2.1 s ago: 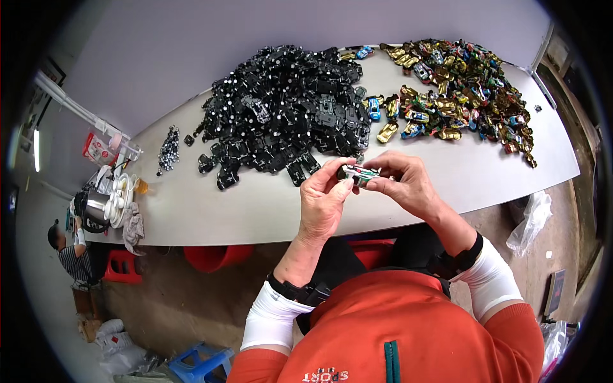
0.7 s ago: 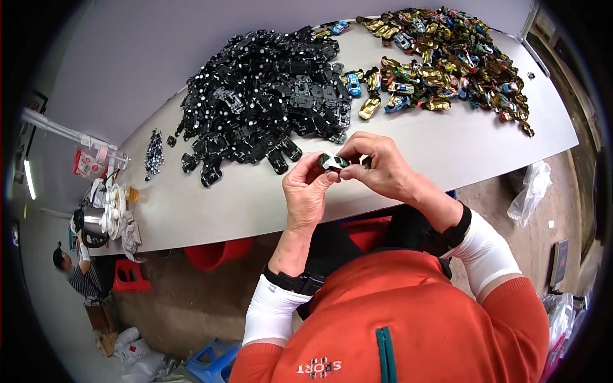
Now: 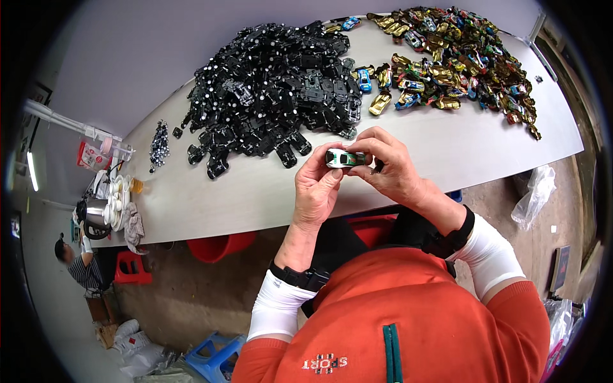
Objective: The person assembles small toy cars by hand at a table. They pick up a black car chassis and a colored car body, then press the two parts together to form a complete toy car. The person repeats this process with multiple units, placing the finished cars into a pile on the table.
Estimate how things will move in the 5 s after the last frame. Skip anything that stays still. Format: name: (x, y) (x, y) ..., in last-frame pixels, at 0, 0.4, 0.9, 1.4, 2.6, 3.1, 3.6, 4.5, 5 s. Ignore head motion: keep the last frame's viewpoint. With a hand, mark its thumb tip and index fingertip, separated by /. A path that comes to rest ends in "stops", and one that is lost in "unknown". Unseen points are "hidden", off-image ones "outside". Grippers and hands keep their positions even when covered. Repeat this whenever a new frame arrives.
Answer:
white, green and red toy car: (346, 158) (343, 158) (350, 166) (345, 168) (349, 168) (343, 167) (351, 177) (354, 173) hidden
small black-handled metal tool: (377, 165) (384, 158) (385, 164) (370, 164) (375, 165) (375, 167) (369, 175) hidden hidden
left hand: (341, 169)/(338, 143) (337, 168)/(333, 151) (347, 174)/(346, 166) (341, 163)/(344, 160) (352, 162)/(349, 159) (341, 167)/(345, 157) (353, 177)/(360, 170) (357, 172)/(361, 172) (368, 215)/(362, 206)
right hand: (353, 171)/(352, 149) (358, 164)/(362, 147) (361, 176)/(351, 153) (369, 165)/(364, 161) (370, 169)/(364, 169) (377, 163)/(368, 168) (374, 176)/(369, 179) (373, 168)/(364, 169) (386, 115)/(383, 108)

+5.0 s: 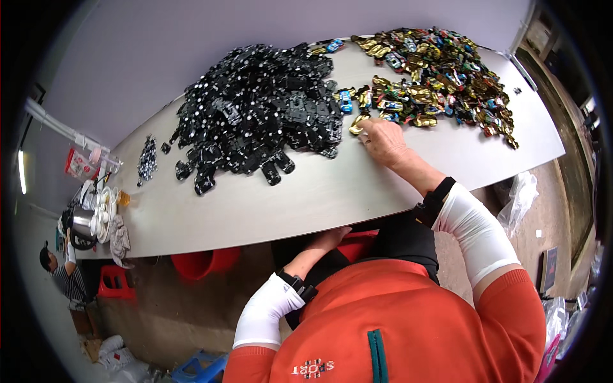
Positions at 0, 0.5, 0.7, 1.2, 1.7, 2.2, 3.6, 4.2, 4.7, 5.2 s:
gold car body with green and red markings: (360, 124) (364, 147) (369, 153) (367, 154) (365, 155) (374, 158) (349, 177) (340, 184) (347, 185) (333, 177)
black car chassis: hidden hidden hidden (324, 164) (322, 182) (320, 184) (327, 180) (337, 187) (346, 189) (331, 182)
small black-handled metal tool: hidden hidden hidden (353, 180) hidden hidden (379, 172) (373, 186) (370, 181) (367, 177)
left hand: (350, 231)/(344, 223) (299, 150)/(298, 136) (301, 146)/(299, 130) (329, 171)/(316, 148) (314, 184)/(314, 167) (311, 187)/(315, 168) (325, 185)/(320, 162) (338, 194)/(332, 169) (350, 191)/(344, 167) (332, 181)/(330, 173)
right hand: (366, 135)/(363, 129) (363, 133)/(363, 138) (364, 135)/(362, 134) (339, 162)/(341, 167) (370, 159)/(369, 142) (385, 150)/(366, 149) (355, 179)/(350, 171) (352, 190)/(339, 173) (357, 189)/(349, 173) (353, 179)/(352, 171)

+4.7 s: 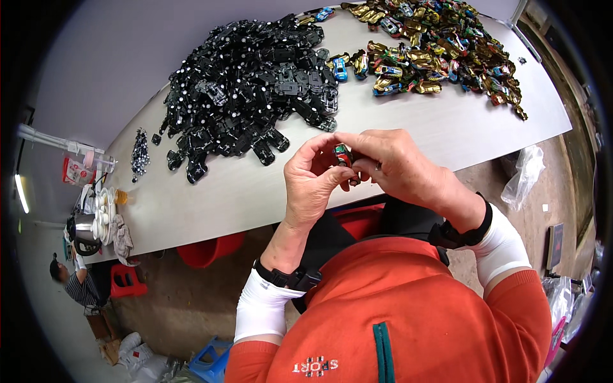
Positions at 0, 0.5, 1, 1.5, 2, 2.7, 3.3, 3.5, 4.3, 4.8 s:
gold car body with green and red markings: (346, 161) (330, 152) (322, 152) (331, 152) (333, 146) (338, 169) (339, 168) (339, 170) (341, 170) (344, 183)
black car chassis: (345, 165) (329, 158) (319, 156) (327, 155) (328, 149) (333, 172) (334, 170) (335, 171) (337, 171) (341, 183)
small black-handled metal tool: (372, 154) (369, 150) (349, 153) (356, 154) (353, 151) (349, 165) (349, 162) (351, 164) (373, 158) (386, 155)
left hand: (350, 166)/(342, 140) (329, 156)/(327, 147) (314, 153)/(315, 146) (325, 152)/(323, 145) (331, 144)/(329, 141) (334, 170)/(342, 169) (338, 168)/(344, 168) (339, 169)/(344, 169) (342, 171)/(345, 176) (344, 178)/(350, 173)
right hand: (358, 164)/(348, 146) (353, 153)/(352, 144) (351, 157)/(343, 156) (354, 157)/(341, 153) (353, 152)/(342, 149) (355, 166)/(344, 168) (354, 163)/(350, 167) (355, 165)/(352, 171) (353, 167)/(352, 171) (376, 139)/(373, 143)

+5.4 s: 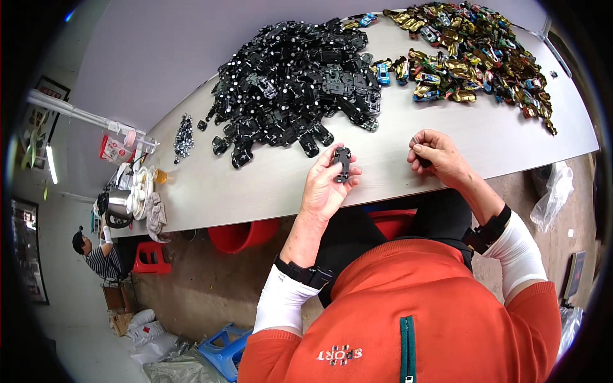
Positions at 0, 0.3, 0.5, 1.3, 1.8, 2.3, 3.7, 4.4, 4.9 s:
black car chassis: (351, 112) (351, 112) (351, 112) (346, 109) (346, 117) (343, 135) (353, 143) (353, 142) (358, 145)
blue and gold car body: (428, 94) (428, 94) (428, 94) (428, 94) (428, 94) (425, 96) (422, 122) (396, 127) (381, 139)
left hand: (335, 161)/(343, 146) (299, 157)/(340, 148) (308, 157)/(342, 148) (386, 229)/(389, 219) (346, 142)/(345, 135) (335, 139)/(339, 124) (345, 145)/(351, 129) (346, 146)/(350, 129) (356, 148)/(356, 131)
right hand: (415, 145)/(414, 148) (415, 144)/(413, 148) (416, 144)/(414, 146) (356, 124)/(365, 115) (355, 120)/(361, 115) (423, 109)/(421, 102) (427, 115)/(420, 110) (396, 136)/(395, 129) (379, 148)/(384, 143)

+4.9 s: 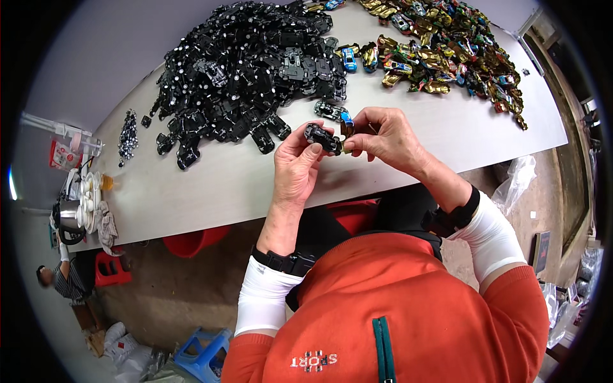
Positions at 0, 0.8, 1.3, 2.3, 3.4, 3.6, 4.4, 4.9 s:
black car chassis: (323, 139) (330, 147) (334, 155) (330, 151) (332, 148) (333, 146) (341, 170) (341, 167)
blue and gold car body: (348, 132) (331, 142) (339, 152) (332, 153) (333, 150) (334, 148) (343, 171) (343, 169)
small black-handled metal tool: hidden hidden hidden (356, 158) (355, 155) (354, 154) (377, 171) (376, 169)
left hand: (319, 143)/(319, 122) (336, 155)/(332, 129) (334, 148)/(327, 134) (326, 142)/(324, 141) (331, 139)/(328, 140) (332, 136)/(329, 136) (346, 168)/(350, 166) (346, 165)/(351, 164)
right hand: (347, 143)/(352, 136) (340, 161)/(340, 139) (345, 150)/(348, 139) (359, 157)/(354, 157) (358, 156)/(352, 156) (355, 154)/(351, 155) (365, 166)/(359, 168) (363, 164)/(360, 168)

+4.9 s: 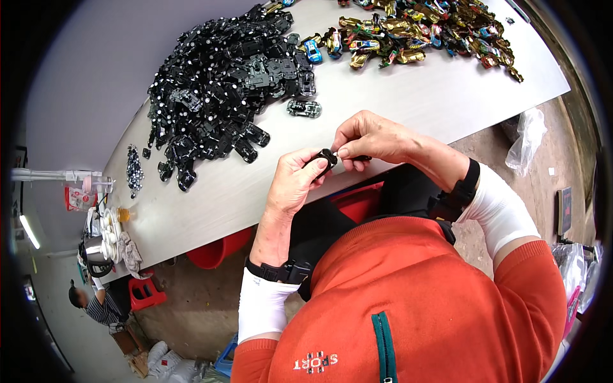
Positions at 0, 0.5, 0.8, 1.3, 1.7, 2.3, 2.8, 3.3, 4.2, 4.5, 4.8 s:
black car chassis: (304, 108) (304, 108) (304, 108) (304, 108) (304, 108) (304, 108) (304, 108) (307, 137) (306, 141) stops
gold and green car body: (359, 60) (359, 60) (359, 60) (359, 60) (359, 60) (359, 60) (359, 60) (359, 60) (359, 60) (354, 93) (353, 98)
small black-handled metal tool: (356, 157) (353, 157) (355, 155) (373, 123) (370, 139) (368, 144) hidden hidden hidden hidden hidden
left hand: (326, 159)/(332, 156) (329, 156)/(334, 155) (326, 155)/(331, 157) (321, 151)/(331, 161) (308, 151)/(322, 159) (317, 153)/(321, 169) (355, 192)/(347, 179) (300, 135)/(300, 124) (294, 135)/(303, 126) stops
right hand: (342, 154)/(339, 159) (340, 153)/(338, 158) (340, 149)/(339, 156) (355, 109)/(349, 116) (354, 123)/(350, 130) (351, 130)/(348, 136) (316, 120)/(323, 102) (318, 148)/(321, 131) (384, 70)/(384, 69) (351, 86)/(351, 86) (348, 91)/(345, 81)

